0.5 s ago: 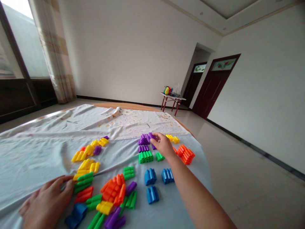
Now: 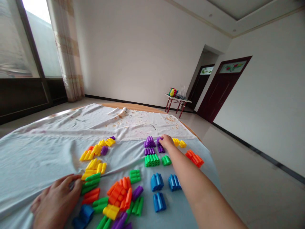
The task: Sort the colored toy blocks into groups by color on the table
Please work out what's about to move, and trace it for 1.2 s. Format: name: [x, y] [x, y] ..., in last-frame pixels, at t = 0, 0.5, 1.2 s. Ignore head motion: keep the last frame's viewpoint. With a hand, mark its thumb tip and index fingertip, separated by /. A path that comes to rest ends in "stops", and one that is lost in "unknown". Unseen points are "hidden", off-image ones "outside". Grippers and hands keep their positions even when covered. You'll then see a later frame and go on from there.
right hand: [161, 140]/[160, 140] [159, 133]/[159, 136] [122, 184]/[121, 184]

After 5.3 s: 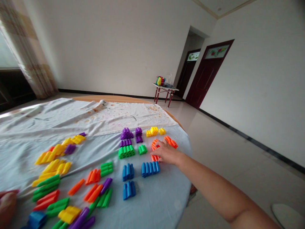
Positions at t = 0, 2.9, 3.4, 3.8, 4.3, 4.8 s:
green three-tube block: [107, 169] [107, 169] [102, 170] [89, 177] [93, 172] [125, 148]
right hand: [157, 162]/[153, 157] [153, 146]/[147, 137] [102, 180]/[99, 180] [94, 180]/[79, 175] [94, 177]/[90, 171] [128, 151]/[119, 145]

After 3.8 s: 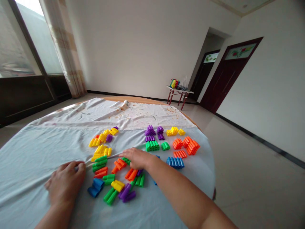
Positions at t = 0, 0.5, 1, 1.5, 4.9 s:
green three-tube block: [126, 160] [127, 157] [151, 142] stops
right hand: [131, 163]/[120, 157] [130, 161]/[126, 155] [155, 144]/[147, 138] [154, 144]/[147, 137] [165, 144]/[161, 138]

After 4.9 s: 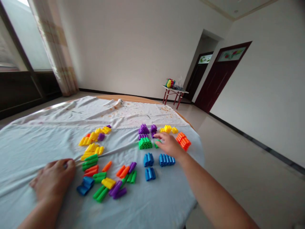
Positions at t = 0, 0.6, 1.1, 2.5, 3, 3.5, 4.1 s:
orange two-tube block: [123, 172] [110, 166] [110, 158] stops
purple single-tube block: [132, 167] [115, 166] [110, 166] hidden hidden hidden hidden
purple two-tube block: [115, 188] [115, 188] [115, 190] [115, 166] [117, 166] [131, 144] [140, 135]
green two-tube block: [132, 177] [132, 177] [126, 179] hidden hidden [123, 169] [123, 169]
right hand: [157, 141]/[154, 136] [118, 168]/[115, 161] [117, 202]/[121, 177] [116, 164]/[113, 164] [111, 174]/[114, 162] [132, 149]/[128, 137] [144, 137]/[136, 134]

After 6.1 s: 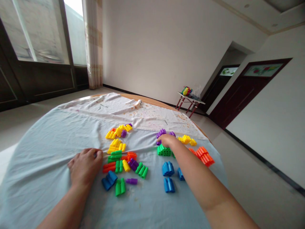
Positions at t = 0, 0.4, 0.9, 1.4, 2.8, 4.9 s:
small purple block: [133, 164] [133, 164] [133, 164] [133, 164] [134, 160] [167, 141]

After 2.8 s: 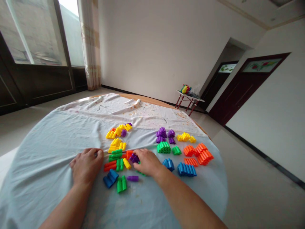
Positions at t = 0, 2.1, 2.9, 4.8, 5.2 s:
small purple block: [134, 158] [166, 139] stops
green two-tube block: [144, 168] [144, 168] [142, 167] [141, 170] [151, 158]
green single-tube block: [139, 165] [139, 165] [138, 165] [136, 171] [136, 171]
right hand: [134, 163]/[135, 155] [169, 141]/[164, 137] [141, 174]/[141, 164] [141, 177]/[138, 163] [152, 166]/[151, 152]

